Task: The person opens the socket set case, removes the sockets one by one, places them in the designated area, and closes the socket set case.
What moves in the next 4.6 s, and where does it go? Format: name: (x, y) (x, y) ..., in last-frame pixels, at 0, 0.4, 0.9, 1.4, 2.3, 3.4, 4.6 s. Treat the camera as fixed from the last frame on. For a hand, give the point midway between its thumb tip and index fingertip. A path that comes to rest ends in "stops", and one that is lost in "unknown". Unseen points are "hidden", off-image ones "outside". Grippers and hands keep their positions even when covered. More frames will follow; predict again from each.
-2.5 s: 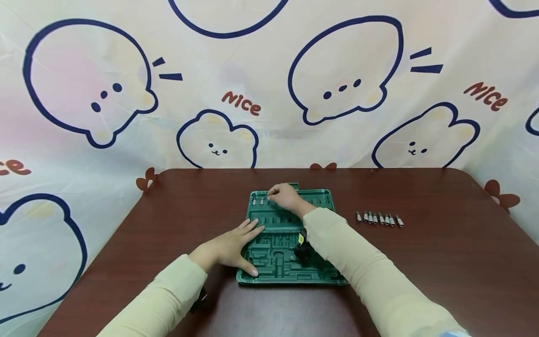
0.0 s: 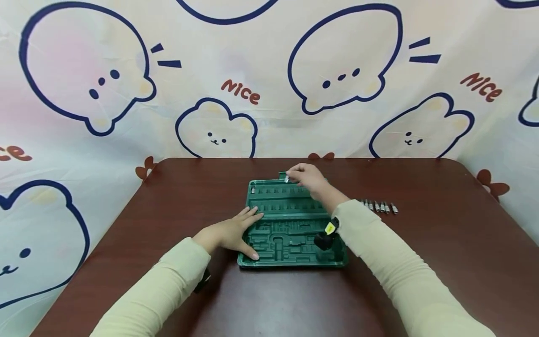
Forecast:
small silver socket: (286, 179) (335, 178) (387, 192) (403, 207) (400, 208) hidden (399, 208)
right hand: (282, 173) (331, 173) (382, 185) (397, 198) (394, 203) (354, 189) (249, 186)

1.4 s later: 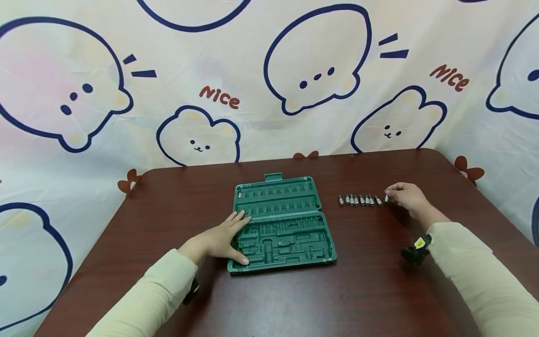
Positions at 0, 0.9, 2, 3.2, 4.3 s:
right hand: (380, 190) (378, 196) (338, 185) (236, 191) (232, 189)

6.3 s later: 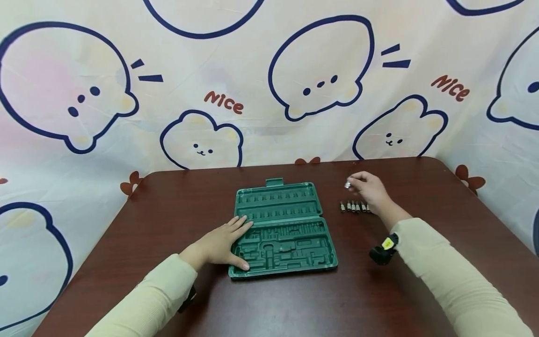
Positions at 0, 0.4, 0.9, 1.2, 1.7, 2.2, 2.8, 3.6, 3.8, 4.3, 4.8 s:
small silver socket: (348, 184) (382, 194) (394, 208) stops
right hand: (343, 179) (378, 188) (387, 201) (385, 204) (384, 205) unknown

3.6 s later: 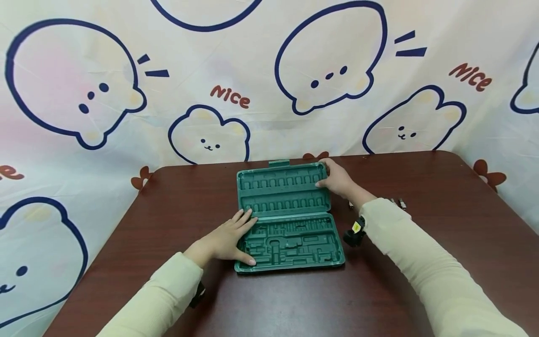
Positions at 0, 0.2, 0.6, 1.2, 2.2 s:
green plastic socket set case: (287, 219) (286, 219) (286, 221) (287, 233) (288, 241)
left hand: (252, 239) (249, 235) (228, 197) (241, 205) (276, 257)
right hand: (311, 173) (313, 173) (318, 182) (320, 207) (317, 250)

